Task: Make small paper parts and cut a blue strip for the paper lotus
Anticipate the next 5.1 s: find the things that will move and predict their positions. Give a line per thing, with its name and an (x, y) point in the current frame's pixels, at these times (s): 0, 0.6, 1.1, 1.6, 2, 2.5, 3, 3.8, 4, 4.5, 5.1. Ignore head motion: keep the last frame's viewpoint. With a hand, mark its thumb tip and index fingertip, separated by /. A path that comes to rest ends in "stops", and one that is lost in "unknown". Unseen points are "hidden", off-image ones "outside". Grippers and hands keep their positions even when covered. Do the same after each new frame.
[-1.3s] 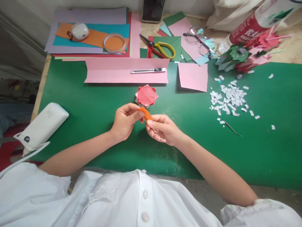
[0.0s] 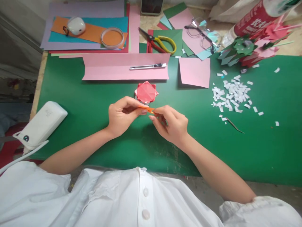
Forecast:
small folded orange paper strip: (147, 108) (149, 111) (150, 112) (149, 113) (151, 114) (149, 116) (146, 112) (144, 114) (124, 91) (103, 73) (114, 85)
thin white tape roll: (112, 38) (112, 38) (112, 38) (112, 38) (112, 38) (112, 38) (112, 38) (112, 38) (112, 38) (112, 38) (129, 59)
left hand: (148, 111)/(145, 108) (150, 112)/(144, 110) (152, 114)/(143, 111) (151, 115)/(147, 112) (152, 115)/(148, 113) (151, 114)/(147, 114) (151, 115)/(150, 114) (150, 117)/(148, 115) (131, 95)/(128, 95) (108, 74)/(106, 73) (116, 84)/(116, 85)
right hand: (152, 115)/(153, 116) (150, 113)/(154, 122) (147, 116)/(149, 117) (150, 115)/(151, 120) (153, 114)/(152, 121) (150, 115)/(150, 126) (151, 114)/(150, 128) (150, 119)/(149, 128) (159, 109)/(156, 117) (130, 37)/(123, 40) (140, 52)/(129, 56)

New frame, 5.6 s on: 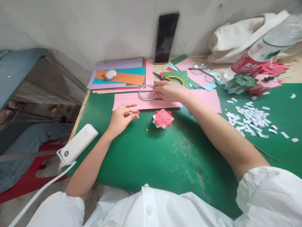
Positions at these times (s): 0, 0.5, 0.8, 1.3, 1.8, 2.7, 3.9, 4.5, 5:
thin white tape roll: (147, 93) (140, 102) (131, 102) (130, 102) (125, 99) (128, 101) (128, 99) stops
scissors with red and yellow handles: (169, 79) (169, 79) (169, 79) (169, 79) (169, 79) (170, 74) (152, 99) (153, 99) (157, 95)
left hand: (140, 114)/(139, 114) (144, 120)/(146, 120) (141, 118)/(145, 117) (141, 117)/(142, 116) (139, 114)/(141, 112) (139, 112)/(138, 110) (138, 115)/(138, 114) (137, 115)/(139, 115) (137, 113)/(141, 114)
right hand: (158, 92)/(154, 94) (153, 100)/(145, 105) (151, 103)/(145, 99) (147, 104)/(147, 107) (164, 81)/(162, 79) (168, 79)/(170, 76) (145, 108)/(157, 96) (145, 107)/(161, 96) (148, 101)/(166, 93)

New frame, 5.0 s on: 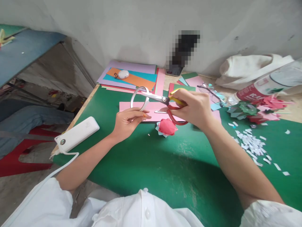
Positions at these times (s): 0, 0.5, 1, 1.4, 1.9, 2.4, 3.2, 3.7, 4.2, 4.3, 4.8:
small folded orange paper strip: (144, 116) (138, 108) (153, 129) (154, 135) (155, 140) (160, 151) (158, 151) stops
thin white tape roll: (140, 100) (131, 107) (130, 104) stops
scissors with red and yellow handles: (169, 103) (176, 159) (170, 156) (179, 155) stops
left hand: (146, 116)/(150, 117) (137, 110)/(140, 108) (156, 128)/(155, 129) (157, 134)/(157, 134) (158, 141)/(157, 141) (159, 152)/(165, 154) (160, 154)/(162, 153) (160, 155)/(160, 155) stops
right hand: (160, 107)/(178, 103) (178, 155)/(180, 154) (166, 156)/(165, 152) (160, 155)/(159, 156) (166, 151)/(166, 154) (164, 150)/(167, 149) (167, 152)/(166, 153) (165, 151)/(162, 152) stops

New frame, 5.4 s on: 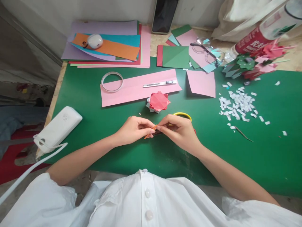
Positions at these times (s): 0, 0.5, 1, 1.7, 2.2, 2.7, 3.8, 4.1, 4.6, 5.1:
right hand: (156, 125)/(159, 129) (159, 126)/(159, 129) (157, 127)/(158, 130) (156, 127)/(158, 131) (158, 126)/(157, 130) (161, 122)/(160, 126) (162, 128)/(157, 129) (155, 130)/(159, 132) (155, 128)/(158, 133) (160, 125)/(162, 124)

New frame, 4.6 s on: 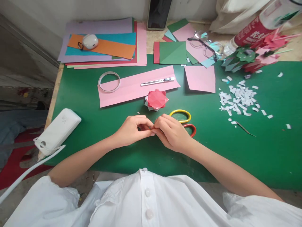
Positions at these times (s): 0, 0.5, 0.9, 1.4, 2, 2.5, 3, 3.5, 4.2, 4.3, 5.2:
small folded orange paper strip: (152, 129) (153, 126) (149, 122) (147, 120) (141, 120) stops
thin white tape roll: (109, 82) (109, 82) (109, 82) (109, 82) (109, 82) (112, 81) (136, 91) (148, 109) (149, 111) (150, 111) (145, 106)
scissors with red and yellow handles: (173, 125) (173, 125) (173, 125) (173, 125) (173, 125) (170, 128) (180, 128) (179, 122) (173, 123) (173, 123) (180, 118)
left hand: (155, 132)/(154, 132) (151, 128)/(153, 128) (145, 121)/(148, 123) (146, 118)/(150, 119) (132, 105)/(138, 101) (112, 92)/(115, 91) (136, 108)/(134, 91) (147, 125)/(150, 113) (149, 126)/(153, 116) (148, 127)/(154, 116) (140, 119)/(144, 124)
right hand: (153, 127)/(157, 131) (158, 123)/(161, 122) (156, 118)/(157, 119) (204, 86)/(208, 89) (216, 85)/(223, 88) (183, 127)/(170, 121) (173, 125)/(183, 121) (165, 122)/(182, 115) (165, 122)/(177, 121) (165, 122)/(177, 121) (170, 115)/(186, 118)

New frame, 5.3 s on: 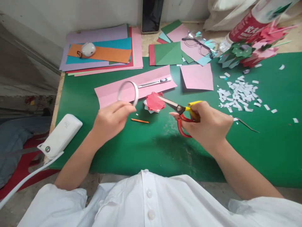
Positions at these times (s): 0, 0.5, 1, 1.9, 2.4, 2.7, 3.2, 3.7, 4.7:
small folded orange paper strip: (140, 121) (140, 121) (146, 123) (151, 130) (150, 132) (150, 133) (151, 133) (153, 137) (156, 140)
thin white tape roll: (128, 95) (110, 93) stops
scissors with red and yellow handles: (183, 112) (185, 102) (185, 103) (187, 105) stops
left hand: (126, 110)/(135, 112) (132, 114)/(137, 107) (138, 122)/(141, 119) (151, 133)/(151, 127) (153, 134)/(144, 122) (154, 136)/(144, 124) (156, 138)/(149, 121) (155, 141)/(151, 128) (156, 146)/(152, 135)
right hand: (172, 110)/(190, 111) (184, 107)/(190, 102) (184, 107)/(189, 102) (160, 130)/(163, 136) (157, 135)/(158, 140) (156, 136)/(157, 140) (158, 135)/(159, 138) (157, 139)/(158, 140) (155, 142)/(159, 141)

